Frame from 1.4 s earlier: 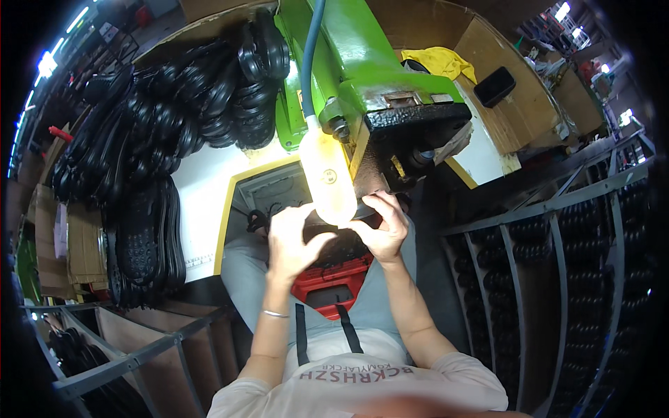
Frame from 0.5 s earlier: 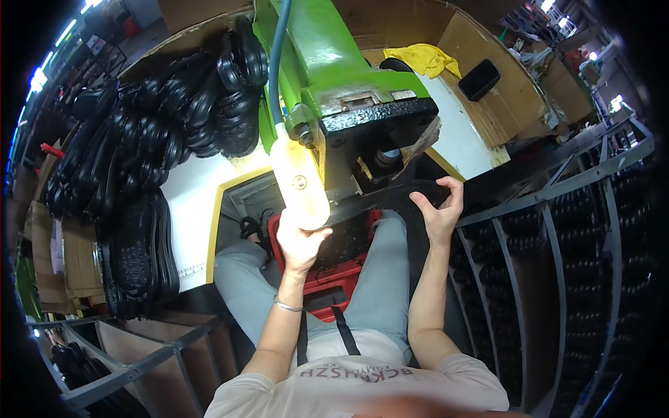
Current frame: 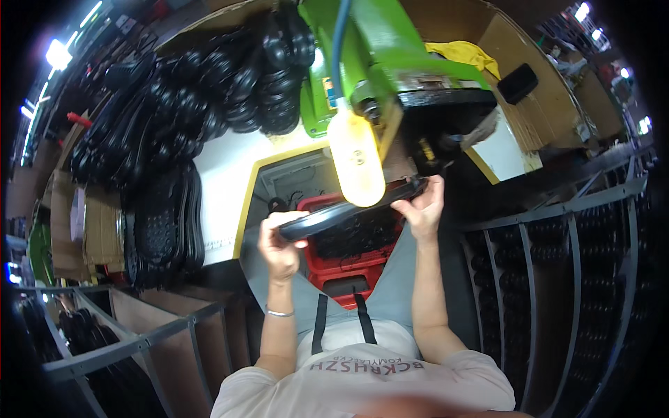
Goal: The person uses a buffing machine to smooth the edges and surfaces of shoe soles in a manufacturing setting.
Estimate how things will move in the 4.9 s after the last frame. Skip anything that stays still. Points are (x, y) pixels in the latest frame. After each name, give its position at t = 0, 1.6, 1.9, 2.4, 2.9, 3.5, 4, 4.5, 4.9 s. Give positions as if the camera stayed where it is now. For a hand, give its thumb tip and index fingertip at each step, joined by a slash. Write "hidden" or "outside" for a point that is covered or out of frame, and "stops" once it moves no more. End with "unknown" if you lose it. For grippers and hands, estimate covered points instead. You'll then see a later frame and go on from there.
black rubber shoe sole: (350, 210) (504, 162) (440, 71) (418, 56) stops
black rubber shoe sole: (276, 40) hidden hidden (282, 35) (232, 81) (380, 222) (398, 193) (330, 207) (375, 199)
left hand: (313, 240)/(292, 217) (387, 263)/(390, 255) (359, 266)/(356, 259) (286, 79)/(278, 62) (196, 132)/(195, 130) (340, 264)/(332, 237) (365, 220)/(348, 196) (299, 234)/(284, 213) (346, 211)/(339, 197)
right hand: (391, 204)/(419, 172) (427, 197)/(433, 169) (403, 93)/(408, 87) (408, 91)/(413, 90) (384, 178)/(388, 167) (438, 210)/(440, 191) (440, 188)/(468, 163) (381, 202)/(420, 170) (361, 206)/(396, 187)

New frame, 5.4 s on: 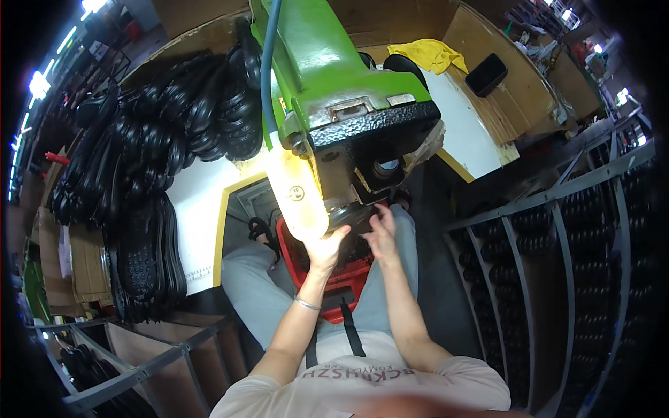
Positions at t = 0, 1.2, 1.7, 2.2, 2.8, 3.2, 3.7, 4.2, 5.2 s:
black rubber shoe sole: (349, 216) (344, 215) (352, 215) (338, 217) (358, 261) (430, 90) (404, 63) stops
black rubber shoe sole: (249, 54) (249, 54) (249, 54) (249, 54) (249, 54) (234, 130) (230, 252) (365, 213) (311, 231)
left hand: (345, 227)/(329, 213) (316, 233)/(300, 217) (350, 227)/(327, 211) (284, 249)/(266, 227) (320, 260)/(314, 247) (254, 60)/(250, 41) (212, 278)/(211, 252) (324, 249)/(313, 224) (305, 245)/(292, 233)
right hand: (373, 216)/(376, 203) (338, 223)/(356, 199) (372, 215)/(382, 197) (379, 215)/(409, 190) (379, 267)/(373, 241) (435, 106)/(431, 90) (389, 194)/(393, 162) (415, 196)/(435, 162) (325, 227)/(357, 200)

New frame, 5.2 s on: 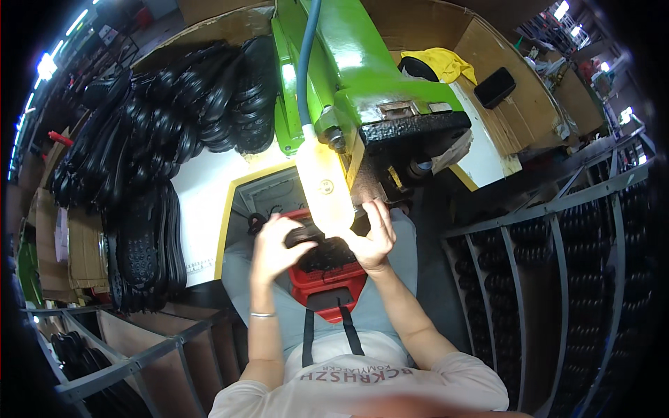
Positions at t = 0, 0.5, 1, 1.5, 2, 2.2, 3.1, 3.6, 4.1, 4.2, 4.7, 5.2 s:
black rubber shoe sole: (319, 229) (355, 216) (371, 214) (378, 218) (367, 212) (339, 222) (359, 213) (365, 213) (370, 211) (370, 211) (376, 209) (387, 216)
left hand: (311, 242)/(299, 230) (356, 231)/(344, 215) (359, 222)/(347, 210) (360, 225)/(346, 205) (316, 233)/(300, 220) (279, 241)/(266, 233) (358, 226)/(341, 211) (360, 227)/(345, 210) (365, 227)/(351, 212) (364, 228)/(350, 211) (375, 227)/(355, 211) (362, 232)/(347, 205)
right hand: (334, 225)/(368, 200) (355, 231)/(355, 215) (391, 218)/(398, 203) (396, 221)/(410, 209) (412, 209)/(436, 186) (393, 217)/(415, 191) (365, 220)/(365, 204) (364, 227)/(361, 215) (369, 229)/(367, 217) (366, 231)/(364, 219) (357, 226)/(353, 217) (412, 215)/(427, 204)

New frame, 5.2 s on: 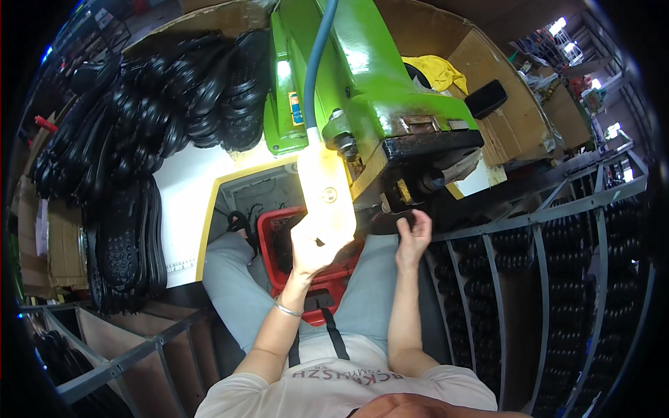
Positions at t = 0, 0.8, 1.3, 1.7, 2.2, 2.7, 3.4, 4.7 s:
black rubber shoe sole: (374, 222) (306, 229) (354, 218) (344, 219) (337, 218) (443, 237) (381, 84) hidden
black rubber shoe sole: (248, 76) (248, 76) (248, 76) (248, 76) (248, 76) (219, 124) (175, 243) (302, 227)
left hand: (349, 237)/(336, 210) (254, 256)/(238, 243) (332, 233)/(321, 220) (339, 231)/(325, 215) (278, 233)/(259, 219) (216, 152)/(198, 141) (171, 266)/(149, 252) (273, 251)/(261, 237)
right hand: (398, 220)/(413, 211) (349, 222)/(381, 200) (335, 224)/(364, 208) (354, 232)/(354, 218) (377, 223)/(402, 199) (463, 258)/(487, 244) (360, 120)/(368, 107) (334, 221)/(366, 197)

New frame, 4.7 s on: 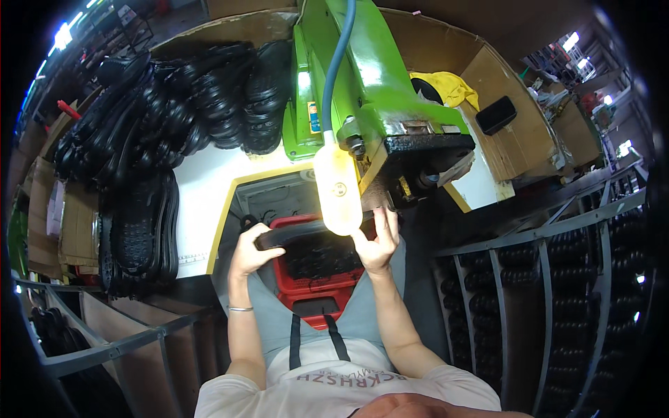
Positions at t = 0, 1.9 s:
black rubber shoe sole: (314, 230) (348, 226)
left hand: (284, 251)/(274, 237) (304, 246)/(297, 230)

